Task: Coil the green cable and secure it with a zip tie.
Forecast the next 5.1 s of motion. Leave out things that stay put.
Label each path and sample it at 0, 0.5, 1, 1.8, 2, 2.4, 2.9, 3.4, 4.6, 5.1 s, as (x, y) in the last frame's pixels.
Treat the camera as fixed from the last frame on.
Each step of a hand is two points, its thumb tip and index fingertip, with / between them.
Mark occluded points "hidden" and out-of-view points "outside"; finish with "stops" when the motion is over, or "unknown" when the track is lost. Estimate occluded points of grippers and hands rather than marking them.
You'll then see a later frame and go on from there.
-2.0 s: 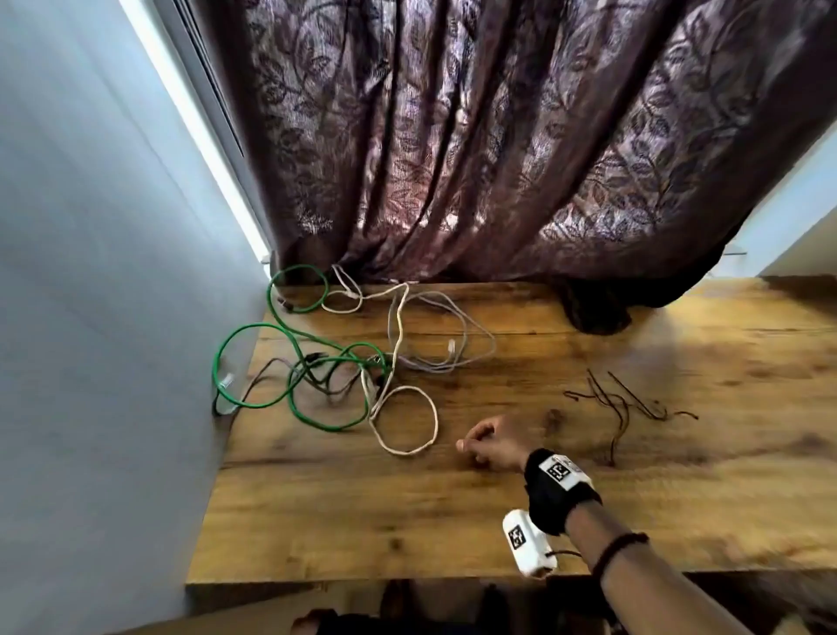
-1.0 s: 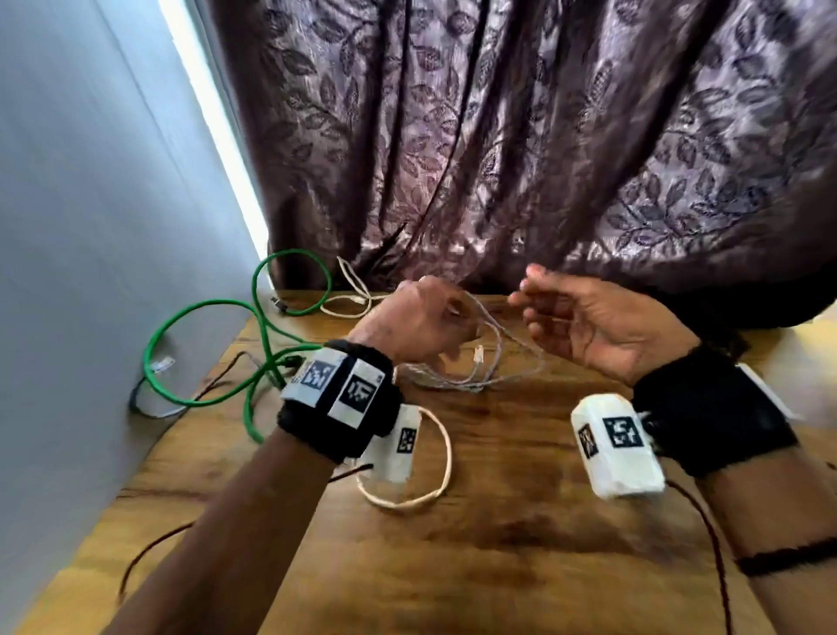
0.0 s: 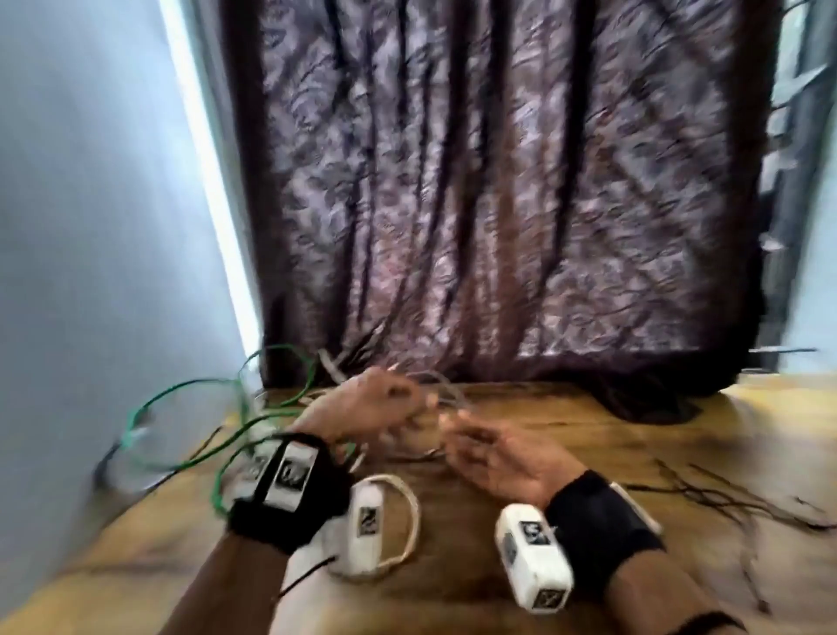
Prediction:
green network cable: (196, 419) (196, 419) (191, 418) (308, 394) (299, 419) (360, 374) (396, 370) (397, 424) (363, 435) (335, 420)
left hand: (438, 398)/(433, 420) (376, 392)/(366, 415) (311, 385)/(292, 397) (298, 329)/(299, 318) (302, 315)/(300, 288) (353, 347)/(367, 336) (368, 360)/(381, 357) (418, 407)/(413, 394) (371, 355)/(392, 357) (306, 284)/(306, 295)
right hand: (455, 422)/(444, 424) (432, 454)/(439, 454) (424, 478)/(418, 465) (410, 452)/(412, 442) (405, 434)/(412, 398) (453, 387)/(434, 390) (427, 408)/(424, 391) (415, 422)/(409, 405) (392, 352)/(373, 376) (293, 268)/(290, 315)

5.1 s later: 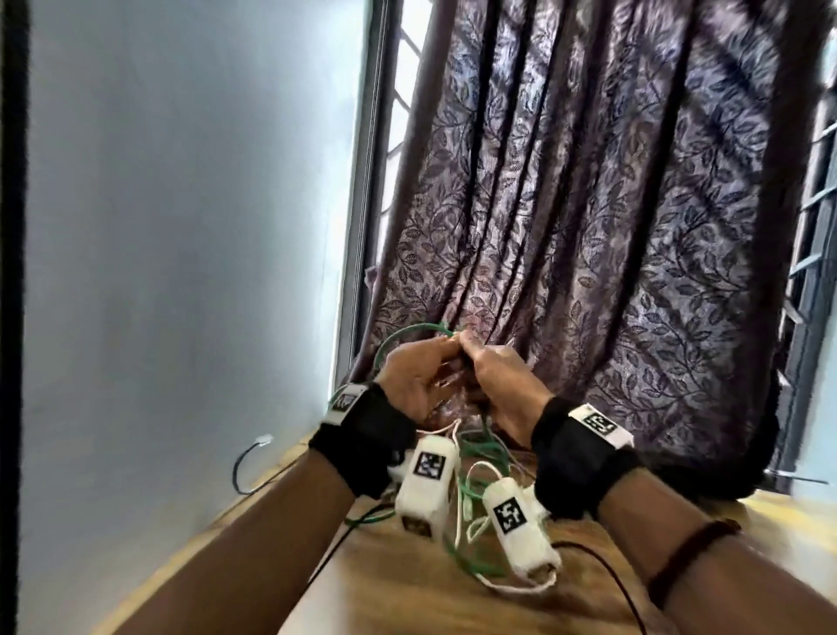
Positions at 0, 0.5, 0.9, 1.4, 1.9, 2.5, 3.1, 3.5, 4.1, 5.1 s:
green network cable: (471, 439) (479, 410) (499, 421) (430, 376) (421, 318) (489, 408) (509, 420) (506, 406) (532, 427) (548, 470)
left hand: (462, 341)/(470, 349) (387, 323)/(394, 322) (412, 404)/(380, 425) (406, 383)/(398, 397) (366, 264)/(361, 273) (502, 428)/(469, 431) (476, 396)/(447, 413) (448, 377)/(422, 398) (434, 387)/(412, 407) (523, 441)/(516, 458)
right hand: (460, 330)/(444, 360) (526, 446)/(534, 488) (557, 436)/(549, 463) (436, 384)/(437, 400) (459, 370)/(463, 386) (497, 421)/(506, 428) (530, 460)/(524, 415) (567, 452)/(568, 449) (648, 493)/(666, 495) (585, 517)/(607, 575)

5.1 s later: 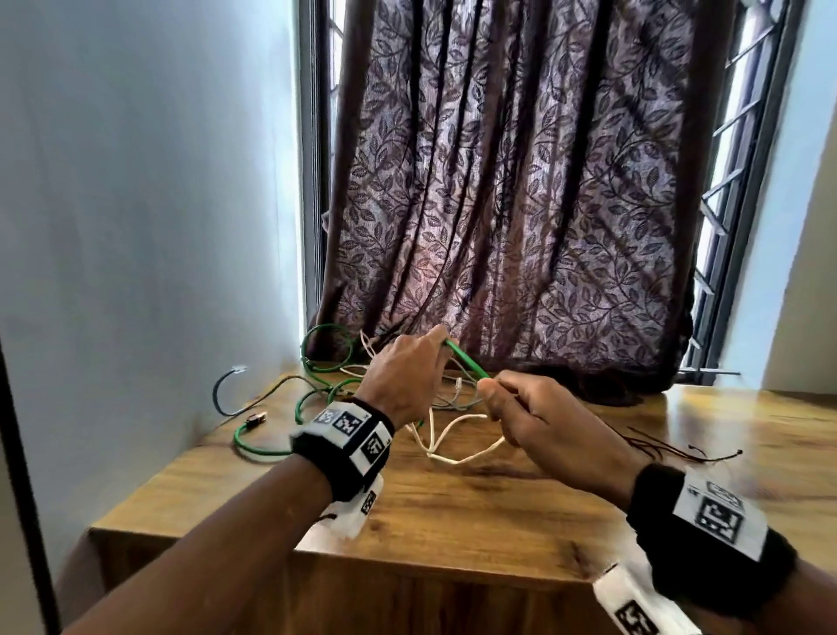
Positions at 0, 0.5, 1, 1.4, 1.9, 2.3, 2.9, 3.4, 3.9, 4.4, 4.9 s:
green network cable: (464, 357) (484, 359) (511, 329) (518, 353) (508, 378) (489, 362) (492, 347) (516, 343) (514, 345) (538, 350) (502, 356)
left hand: (450, 341)/(446, 355) (492, 362)/(482, 363) (508, 432)/(485, 441) (511, 343)/(480, 356) (511, 323)/(479, 347) (491, 316)/(476, 341) (486, 320)/(476, 352) (477, 400)/(493, 341) (466, 370)/(473, 370) (495, 352)/(471, 376) (494, 345)/(488, 342)
right hand: (482, 382)/(500, 422) (484, 371)/(506, 413) (514, 304)/(517, 322) (556, 297)/(550, 303) (510, 337)/(502, 358) (480, 335)/(481, 366) (509, 325)/(515, 336) (540, 306)/(540, 305) (576, 308)/(565, 306) (560, 303)/(545, 301) (505, 323)/(485, 369)

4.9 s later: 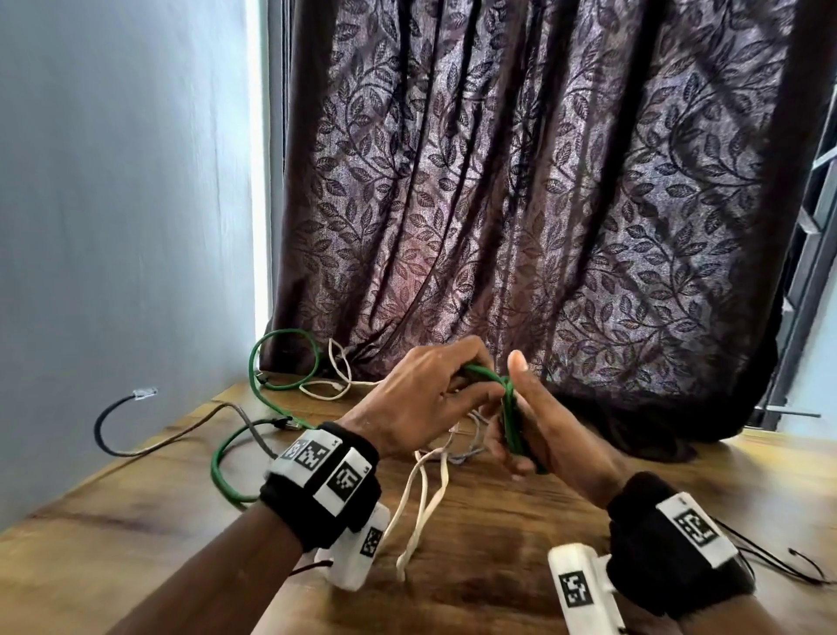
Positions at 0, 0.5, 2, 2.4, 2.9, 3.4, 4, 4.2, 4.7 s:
green network cable: (507, 403) (506, 389) (538, 363) (591, 419) (556, 568) (511, 535) (576, 526) (578, 501) (559, 503)
left hand: (496, 385)/(486, 379) (475, 356)/(483, 338) (379, 395)/(417, 377) (412, 499)/(454, 467) (528, 486)/(519, 500) (445, 399)/(437, 448) (527, 445)/(543, 452) (522, 447)/(541, 470) (542, 477)/(542, 464)
right hand: (514, 354)/(481, 419) (519, 384)/(510, 411) (632, 338)/(630, 341) (663, 343)/(638, 360) (543, 411)/(498, 501) (556, 405)/(554, 550) (608, 420)/(642, 516) (609, 399)/(639, 489) (587, 402)/(580, 477)

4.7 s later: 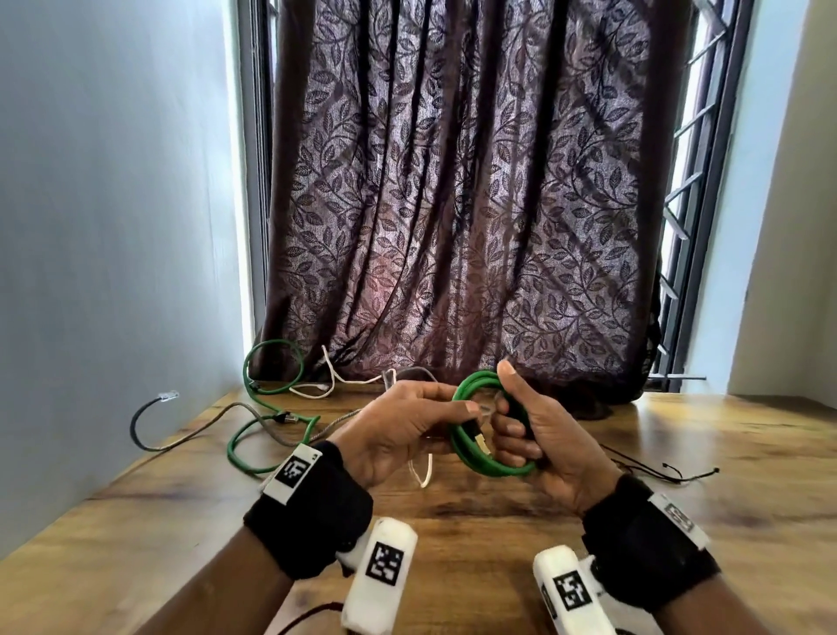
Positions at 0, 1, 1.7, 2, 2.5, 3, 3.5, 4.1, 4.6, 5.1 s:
green network cable: (492, 424) (487, 415) (471, 411) (468, 411) (472, 415) (462, 417) (448, 404) (456, 412) (457, 417) (456, 420)
black zip tie: hidden (622, 487) (622, 487) (622, 487) (621, 478) (599, 424) (535, 349) (463, 383) (466, 392) (467, 393)
left hand: (479, 408)/(481, 404) (474, 372)/(489, 397) (448, 360)/(456, 394) (440, 361)/(452, 394) (452, 365)/(472, 392) (456, 358)/(453, 392) (438, 353)/(434, 380) (422, 373)/(442, 392) (426, 380)/(450, 391) (440, 365)/(453, 376)
right hand: (505, 360)/(504, 407) (568, 415)/(588, 450) (607, 454)/(602, 449) (589, 459)/(582, 450) (628, 481)/(615, 491) (601, 411)/(601, 408) (556, 337)/(550, 332) (471, 387)/(476, 378) (457, 399)/(466, 393) (459, 398)/(464, 390)

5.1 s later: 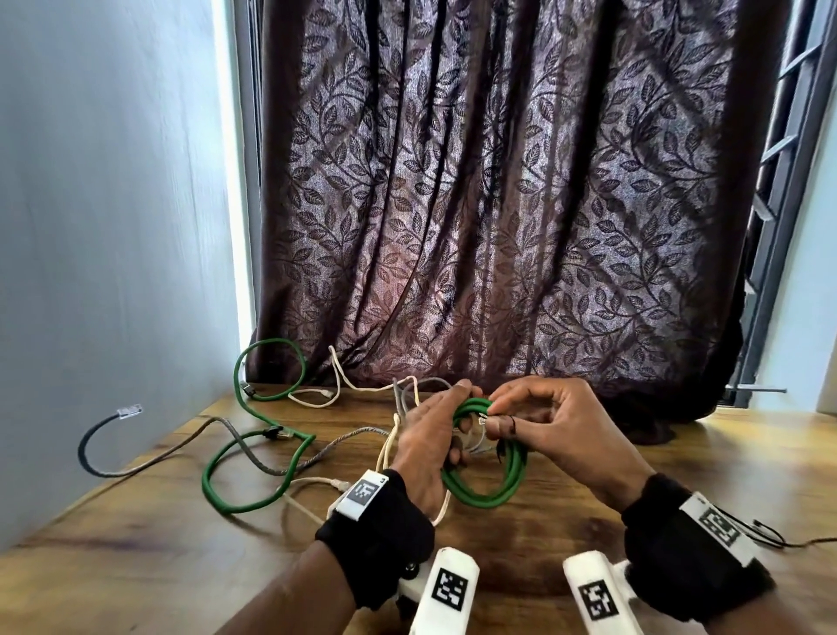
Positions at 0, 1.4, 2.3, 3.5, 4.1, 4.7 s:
green network cable: (484, 453) (496, 490) (496, 511) (491, 513) (492, 508) (487, 516)
black zip tie: (500, 422) (509, 426) (512, 430) (509, 433) stops
left hand: (464, 380)/(480, 395) (488, 406)/(510, 383) (500, 421)/(533, 411) (491, 424)/(518, 414) (496, 429)/(517, 420) (492, 433)/(516, 430)
right hand: (489, 428)/(495, 417) (525, 380)/(526, 372) (511, 393)/(515, 390) (511, 397)/(513, 395) (508, 400)/(512, 400) (510, 409)/(512, 410)

